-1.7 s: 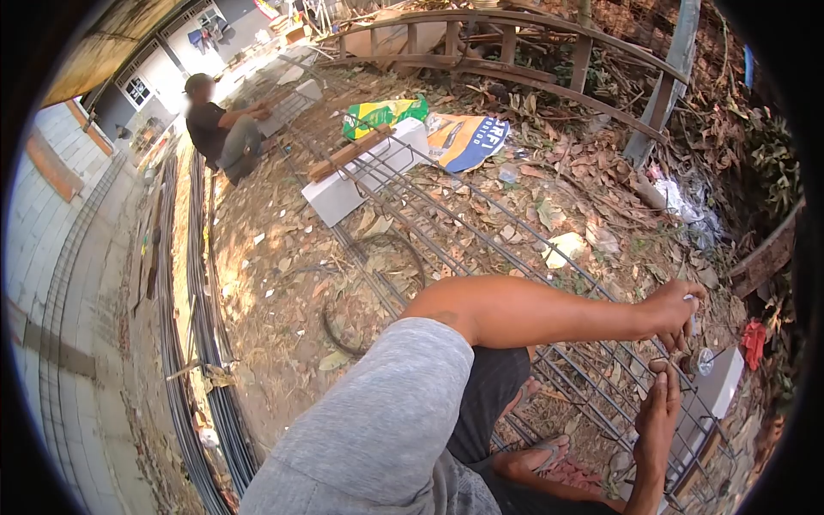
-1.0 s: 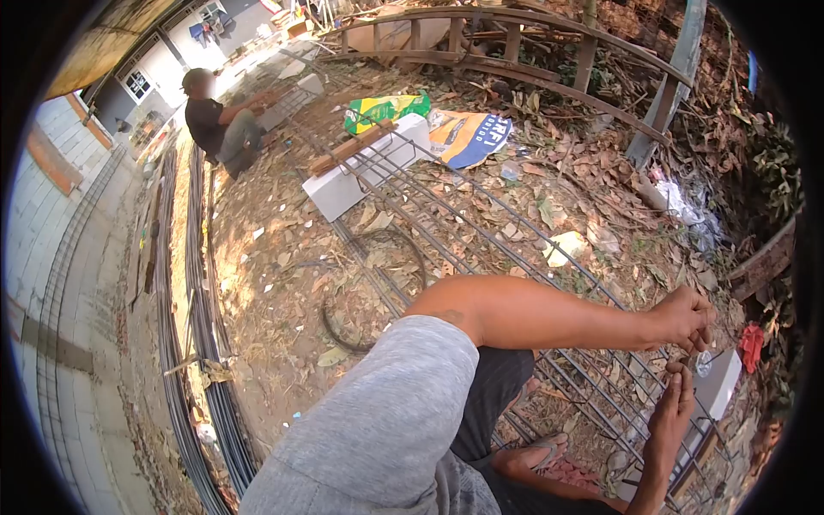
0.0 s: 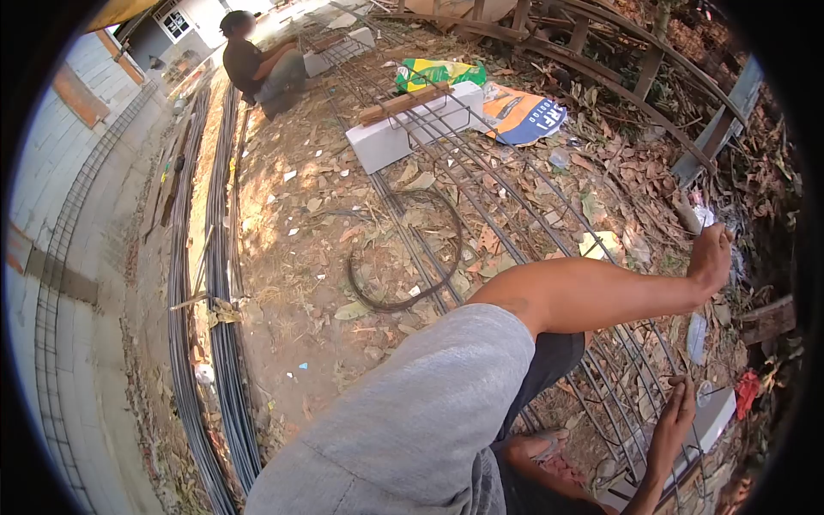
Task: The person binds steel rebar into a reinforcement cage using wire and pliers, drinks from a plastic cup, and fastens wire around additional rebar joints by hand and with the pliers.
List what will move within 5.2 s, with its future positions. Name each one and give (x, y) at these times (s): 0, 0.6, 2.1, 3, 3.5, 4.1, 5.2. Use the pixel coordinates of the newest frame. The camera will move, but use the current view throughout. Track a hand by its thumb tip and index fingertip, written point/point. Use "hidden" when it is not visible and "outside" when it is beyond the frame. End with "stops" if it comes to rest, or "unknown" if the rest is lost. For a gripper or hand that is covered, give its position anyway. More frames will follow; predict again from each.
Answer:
thin piece of tie wire: hidden (689, 165) (619, 90) (746, 351) (731, 447) (630, 456) (623, 436)
left hand: (721, 233)/(724, 242) (686, 172)/(694, 178) (627, 99)/(639, 100) (760, 319)/(759, 319) (743, 429)/(732, 437) (619, 449)/(619, 439) (614, 448)/(613, 439)
right hand: (683, 385)/(675, 382) (685, 390)/(673, 402) (652, 412)/(643, 415) (721, 412)/(726, 400) (724, 464)/(732, 453) (631, 484)/(637, 475) (637, 439)/(637, 439)

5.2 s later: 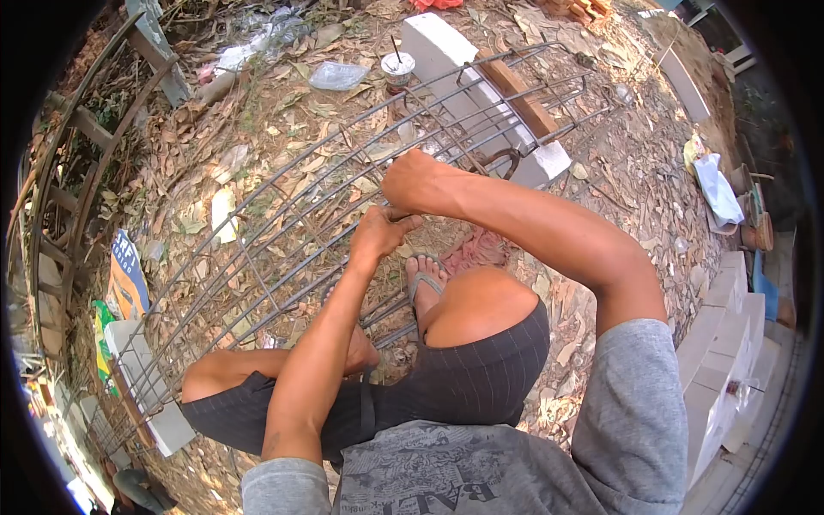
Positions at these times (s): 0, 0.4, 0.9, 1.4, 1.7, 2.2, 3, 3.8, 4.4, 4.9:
thin piece of tie wire: (402, 212) (406, 212) (422, 218) (420, 217) (423, 216) (423, 212) (414, 222) (401, 218) (390, 215) (382, 212)
right hand: (404, 197)/(408, 193) (412, 207)/(421, 198) (426, 220)/(420, 220) (427, 220)/(426, 213) (434, 232)/(440, 233) (439, 238)/(435, 228) (400, 248)/(398, 238) (398, 261)/(402, 260) (375, 198)/(373, 190) (359, 215)/(376, 206)

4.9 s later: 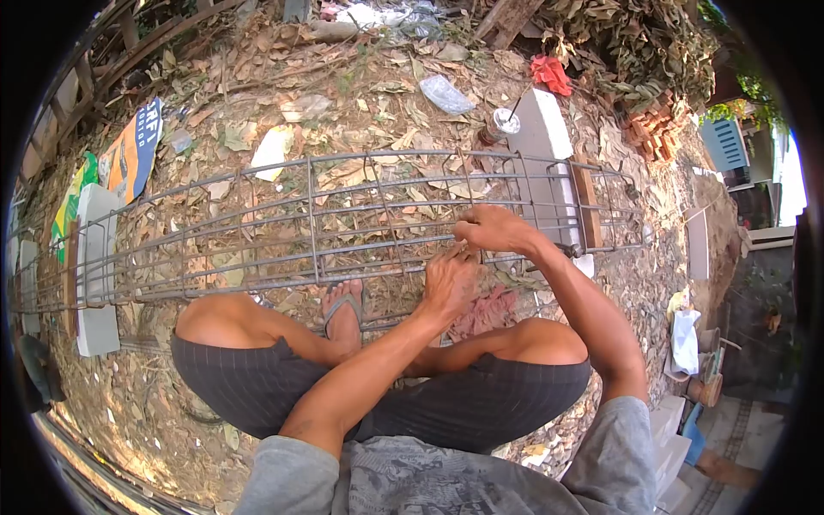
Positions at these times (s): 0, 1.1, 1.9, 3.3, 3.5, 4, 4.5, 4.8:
metal pincer pliers: (565, 250) (565, 250) (565, 250) (565, 250) (576, 256) (680, 293) (510, 304) (510, 303)
thin piece of tie wire: (467, 247) (493, 254) (491, 271) stops
right hand: (451, 240)/(461, 238) (510, 242)/(503, 249) (477, 273)/(473, 269) (563, 264)/(570, 263) (570, 254)/(575, 254) (654, 272)/(645, 253) (512, 343)/(521, 304) (513, 339)/(526, 302)

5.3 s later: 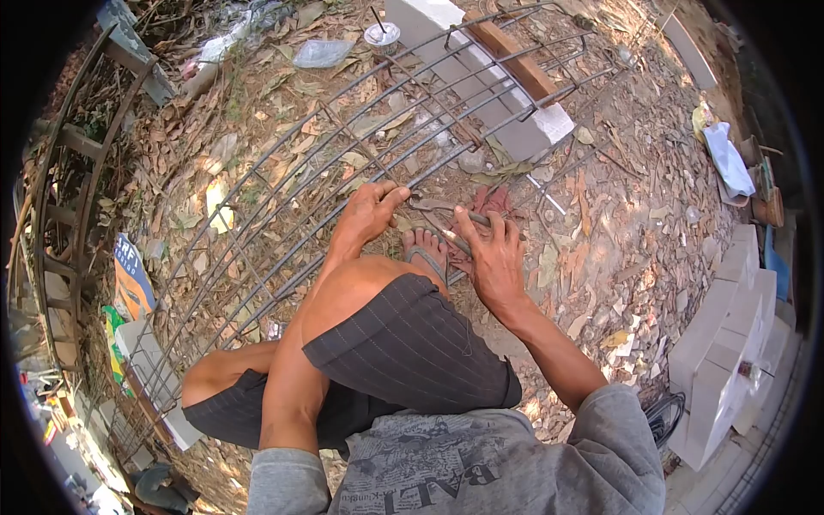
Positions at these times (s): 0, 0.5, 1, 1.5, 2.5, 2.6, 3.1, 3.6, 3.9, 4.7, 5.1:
metal pincer pliers: (447, 219) (443, 230) (436, 226) (434, 224) (437, 229) (437, 229) (436, 240) (439, 233) (441, 231) stops
right hand: (487, 251)/(461, 210) (455, 258)/(447, 234) (450, 248)/(448, 225) (447, 249)/(444, 219) (450, 251)/(450, 245) (451, 247)/(455, 236) (439, 256)/(439, 236) (452, 261)/(460, 235) (453, 259)/(450, 230) (448, 245)/(443, 219) (459, 257)/(454, 228)

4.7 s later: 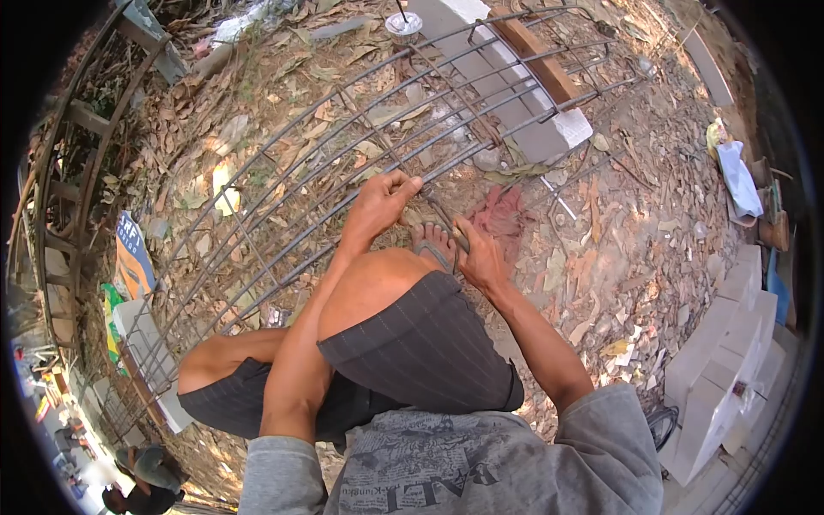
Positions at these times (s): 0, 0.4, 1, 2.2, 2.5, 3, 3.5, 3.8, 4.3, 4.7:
metal pincer pliers: (447, 224) (451, 223) (464, 224) (445, 222) (455, 237) (461, 218) (460, 220) stops
left hand: (420, 179)/(415, 194) (421, 182)/(413, 194) (409, 175)/(390, 190) (419, 179)/(404, 189) (424, 184)/(410, 185) (407, 162)/(392, 207) (415, 180)/(412, 184) stops
right hand: (459, 242)/(456, 215) (471, 255)/(468, 226) (472, 259)/(497, 228) (463, 247)/(467, 226) (460, 272)/(453, 257) (477, 250)/(497, 218) (468, 248)/(466, 230) (462, 264)/(458, 236) (477, 253)/(471, 217) (478, 254)/(467, 218)

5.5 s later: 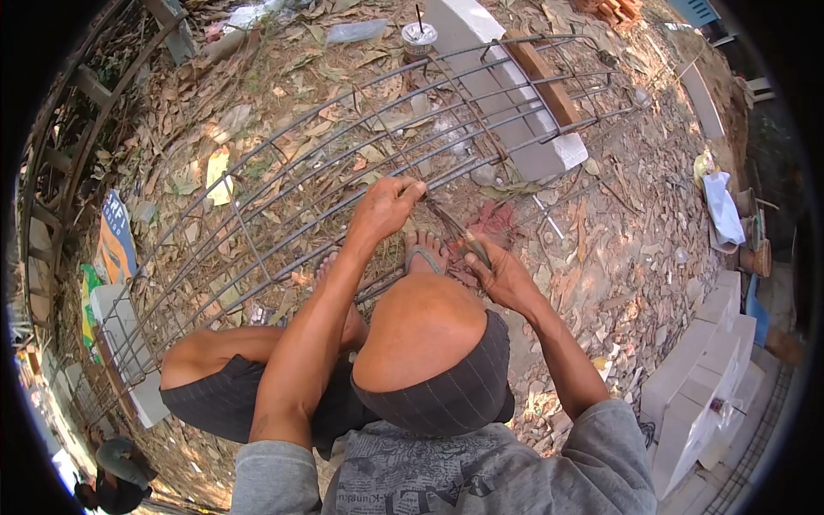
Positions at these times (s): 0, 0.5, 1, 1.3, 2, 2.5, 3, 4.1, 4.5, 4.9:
metal pincer pliers: (456, 232) (458, 233) (455, 250) (460, 240) (485, 238) (476, 278) (507, 290) hidden hidden hidden
thin piece of tie wire: hidden hidden hidden hidden hidden hidden (461, 239) (480, 217) (464, 197) (405, 102)
left hand: (424, 187)/(415, 189) (424, 186)/(417, 192) (424, 186)/(416, 195) (423, 187)/(415, 194) (454, 218)/(444, 219) (423, 247)/(421, 253) (424, 250)/(422, 254) (468, 231)/(466, 229) (452, 212)/(455, 194) (383, 129)/(378, 130)
right hand: (465, 260)/(465, 239) (474, 269)/(480, 241) (460, 276)/(447, 266) (471, 277)/(484, 244) (489, 269)/(491, 244) (500, 297)/(488, 269) (475, 233)/(462, 240) (502, 230)/(489, 213) (492, 213)/(480, 197) (451, 91)/(444, 88)

